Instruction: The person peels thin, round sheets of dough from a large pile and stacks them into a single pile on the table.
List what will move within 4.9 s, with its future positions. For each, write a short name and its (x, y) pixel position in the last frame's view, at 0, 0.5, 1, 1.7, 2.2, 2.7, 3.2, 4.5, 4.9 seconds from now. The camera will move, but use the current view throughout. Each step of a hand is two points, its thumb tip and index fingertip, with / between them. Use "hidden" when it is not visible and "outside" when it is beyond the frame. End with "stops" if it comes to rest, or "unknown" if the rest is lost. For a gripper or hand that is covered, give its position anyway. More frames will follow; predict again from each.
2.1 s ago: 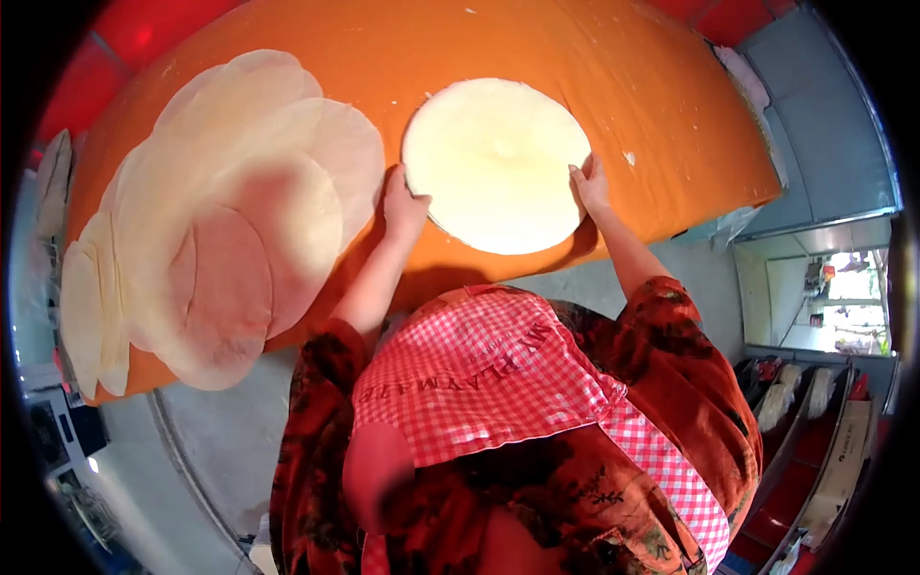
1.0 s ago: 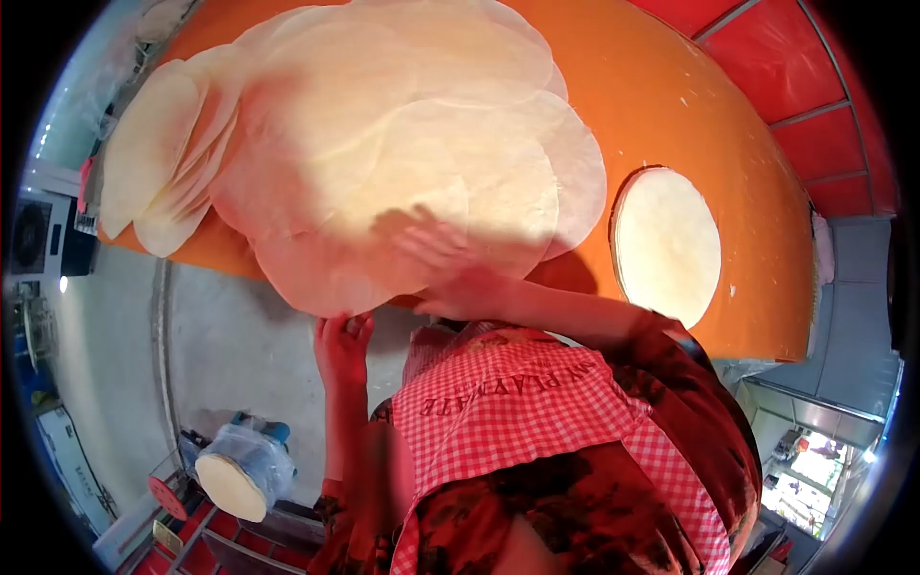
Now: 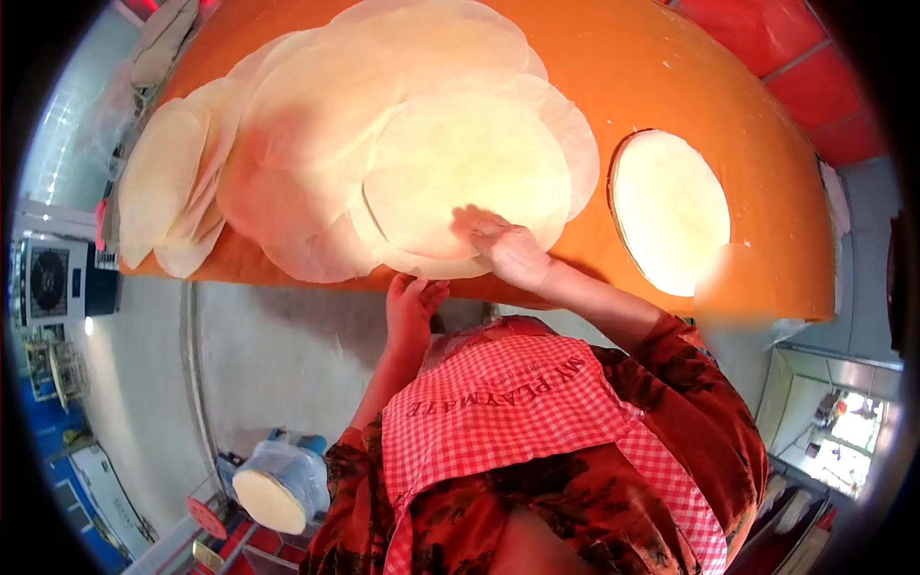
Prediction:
stack of round dough sheets: (467, 175) (463, 181) (481, 8) (522, 155) (520, 150) (518, 149) (516, 149) outside (340, 91)
left hand: (422, 276)/(424, 270) (407, 269)/(419, 258) (383, 230)/(397, 221) (427, 198)/(436, 194) (431, 172)/(438, 172) (428, 175)/(439, 174) (427, 171)/(438, 172) (276, 172)/(279, 172) (277, 171)/(276, 172)
right hand: (485, 249)/(467, 230) (422, 273)/(411, 242) (539, 37)/(528, 30) (521, 224)/(519, 199) (446, 189)/(458, 167) (434, 174)/(444, 153) (440, 176)/(447, 161) outside (325, 141)/(324, 139)

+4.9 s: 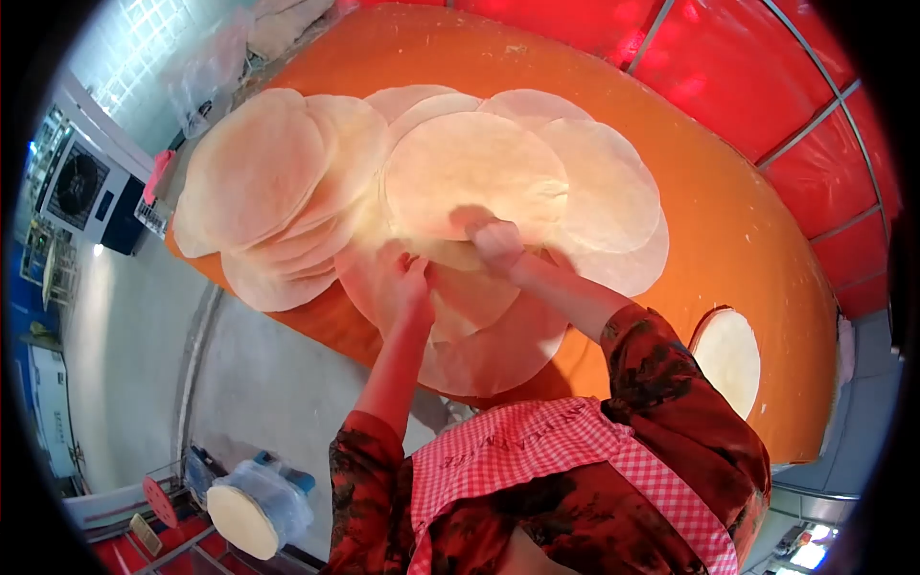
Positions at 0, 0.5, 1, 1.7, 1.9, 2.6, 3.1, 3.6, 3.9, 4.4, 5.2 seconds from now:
stack of round dough sheets: (474, 175) (474, 189) (473, 190) (467, 285) (455, 307) (449, 317) (476, 306) (471, 314) (477, 303) (557, 351) (687, 107)
left hand: (420, 257)/(410, 251) (429, 249)/(431, 242) (362, 307)/(353, 306) (439, 392)/(444, 389) (431, 392)/(439, 388) (413, 380)/(414, 379) (423, 379)/(429, 378) (425, 380)/(430, 375) (380, 343)/(379, 334) (417, 327)/(415, 314) (538, 227)/(537, 222)
right hand: (473, 242)/(472, 239) (461, 253)/(455, 234) (464, 246)/(464, 244) (481, 358)/(477, 353) (453, 381)/(454, 376) (439, 364)/(447, 355) (474, 369)/(476, 367) (447, 393)/(447, 367) (453, 373)/(455, 363) (603, 414)/(587, 402) (730, 141)/(722, 133)

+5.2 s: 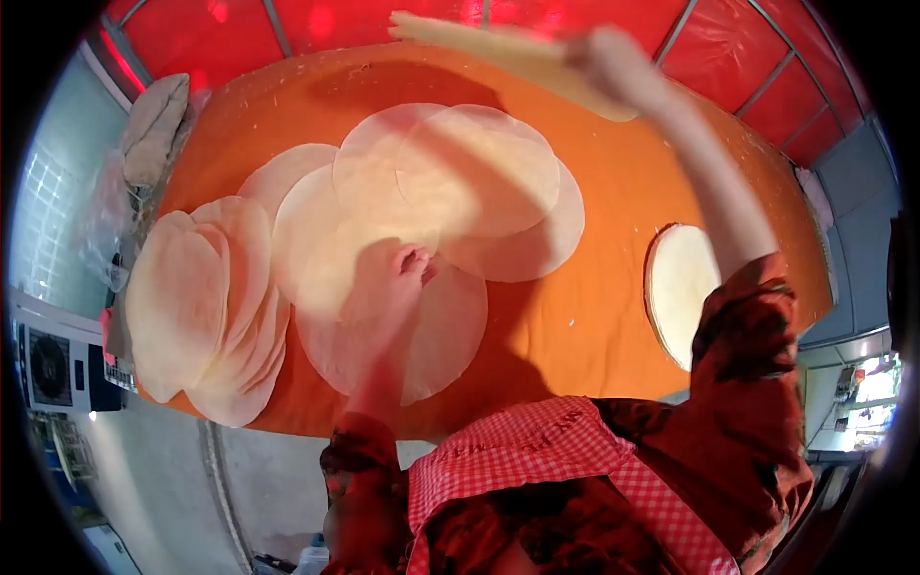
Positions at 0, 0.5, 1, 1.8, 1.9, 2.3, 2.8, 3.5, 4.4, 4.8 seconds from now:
stack of round dough sheets: (510, 60) (486, 163) (481, 158) (405, 153) (403, 156) (399, 157) (338, 211) (332, 244) (386, 308) (388, 314)
left hand: (422, 255)/(421, 248) (444, 225)/(437, 221) (447, 204)/(452, 203) (370, 221)/(371, 223) (372, 219)/(373, 220) (360, 208)/(371, 205) (308, 313)/(303, 310) (304, 305)/(311, 297) (356, 392)/(354, 385) (355, 394)/(358, 380)
right hand: (576, 71)/(565, 67) (499, 228)/(495, 209) (488, 222)/(482, 195) (413, 209)/(413, 203) (410, 210)/(410, 205) (400, 212)/(397, 192) (363, 266)/(361, 264) (348, 303)/(330, 287) (405, 375)/(406, 372) (396, 390)/(390, 380)

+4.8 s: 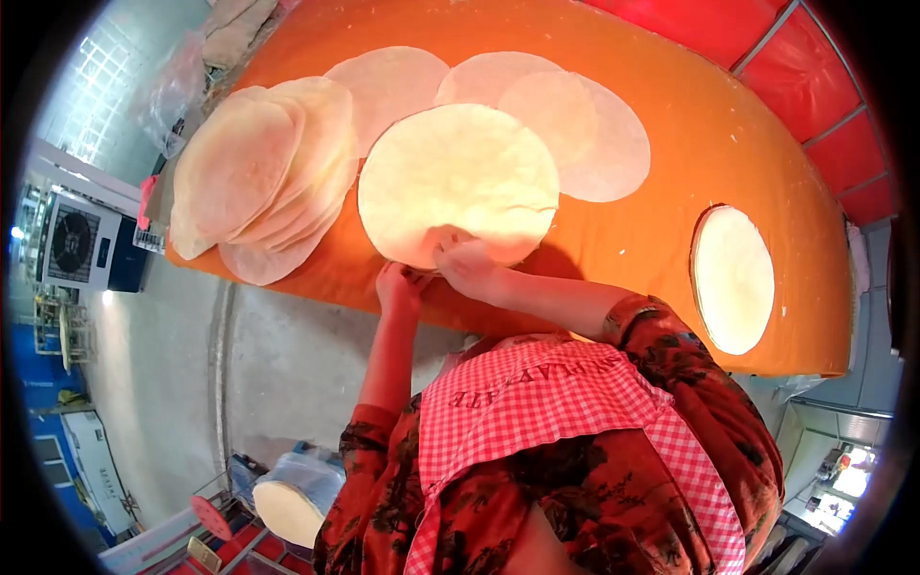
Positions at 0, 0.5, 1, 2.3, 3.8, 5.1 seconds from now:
stack of round dough sheets: (459, 187) (468, 195) (524, 261) (535, 196) (526, 189) (530, 145)
left hand: (404, 257)/(409, 247) (385, 246)/(400, 238) (399, 301)/(388, 298) (474, 223)/(482, 220) (447, 213)/(477, 208) (441, 191)/(459, 185)
right hand: (446, 263)/(442, 252) (469, 275)/(473, 274) (560, 329)/(557, 326) (537, 272)/(530, 247) (457, 223)/(473, 218) (639, 136)/(630, 135)

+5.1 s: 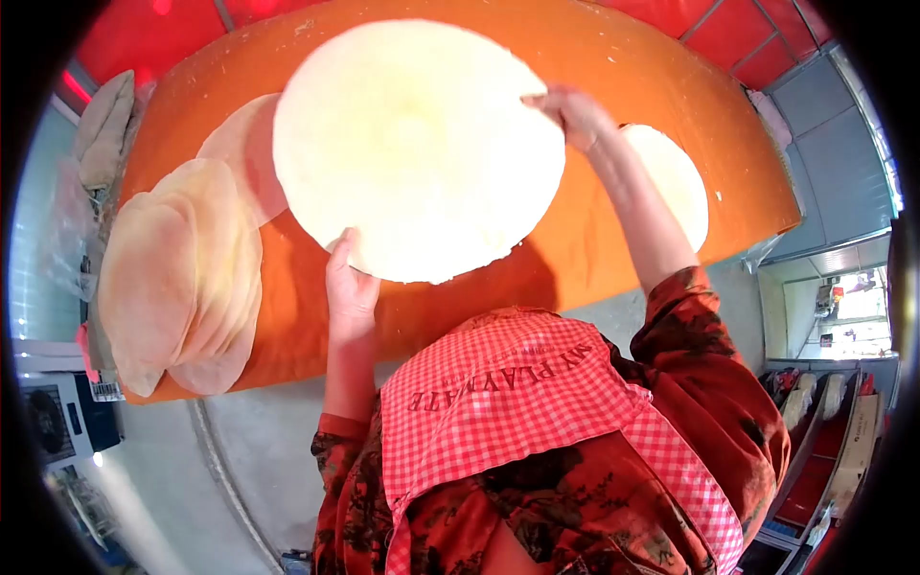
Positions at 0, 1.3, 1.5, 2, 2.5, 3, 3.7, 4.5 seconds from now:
stack of round dough sheets: (418, 149) (456, 232) (450, 237) (447, 257) (422, 255) (426, 258) (684, 170) (676, 191)
left hand: (349, 231)/(364, 217) (396, 303)/(392, 286) (390, 311)/(375, 291) (354, 318)/(348, 302) (335, 309)/(324, 291) (334, 321)/(331, 305) (614, 153)/(607, 132) (604, 171)/(600, 164)
right hand: (524, 97)/(515, 99) (509, 249)/(494, 242) (523, 203)/(507, 200) (507, 199)/(494, 199) (497, 223)/(492, 215) (482, 218)/(488, 229) (713, 168)/(711, 158) (702, 206)/(705, 204)

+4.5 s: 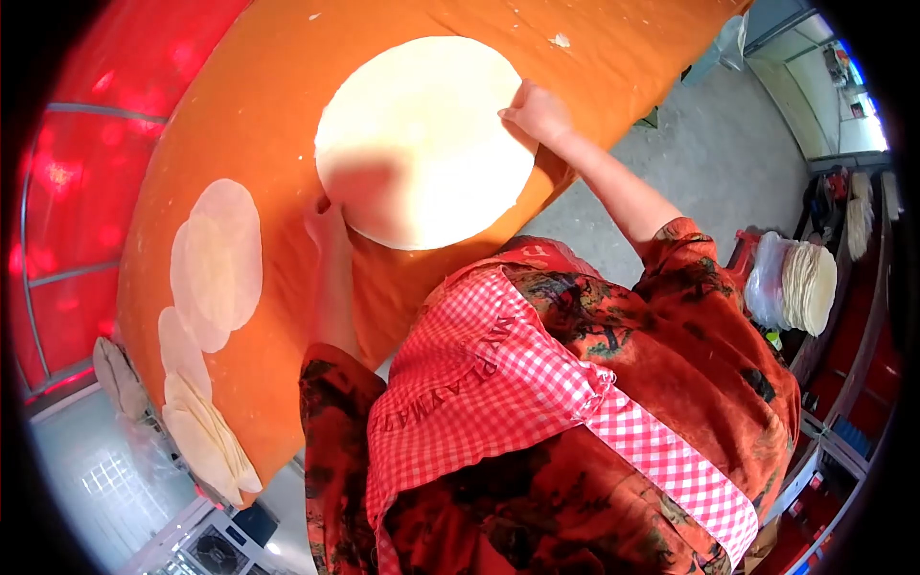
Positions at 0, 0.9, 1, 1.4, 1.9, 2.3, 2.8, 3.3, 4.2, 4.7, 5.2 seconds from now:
stack of round dough sheets: (425, 142) (480, 128) (486, 127) (483, 128) (537, 82) stops
thin bunch of round dough sheets: (226, 252) (226, 252) (226, 252) (226, 252) (226, 252) (226, 252) (226, 252) (265, 209) (238, 251) (289, 202) (362, 232)
thin round dough sheet: (183, 352) (183, 352) (183, 352) (183, 352) (183, 352) (183, 352) (183, 352) (183, 352) (183, 352) (198, 276) (265, 263)
left hand: (337, 199)/(332, 193) (456, 242)/(433, 205) (456, 242)/(440, 207) (459, 238)/(440, 201) (483, 203)/(466, 163) (493, 189)/(481, 149) (362, 205)/(346, 204) (238, 312)/(241, 314) (249, 323)/(252, 318) (216, 313)/(216, 309) (313, 281)/(306, 279)
right hand: (504, 108)/(521, 92) (483, 28)/(495, 25) (482, 33)/(497, 25) (523, 21)/(536, 6) (584, 137)/(598, 138) (601, 138)/(614, 135) (334, 191)/(310, 164) (252, 216)/(245, 214) (253, 320)/(233, 313) (298, 250)/(280, 244) (422, 212)/(417, 207)

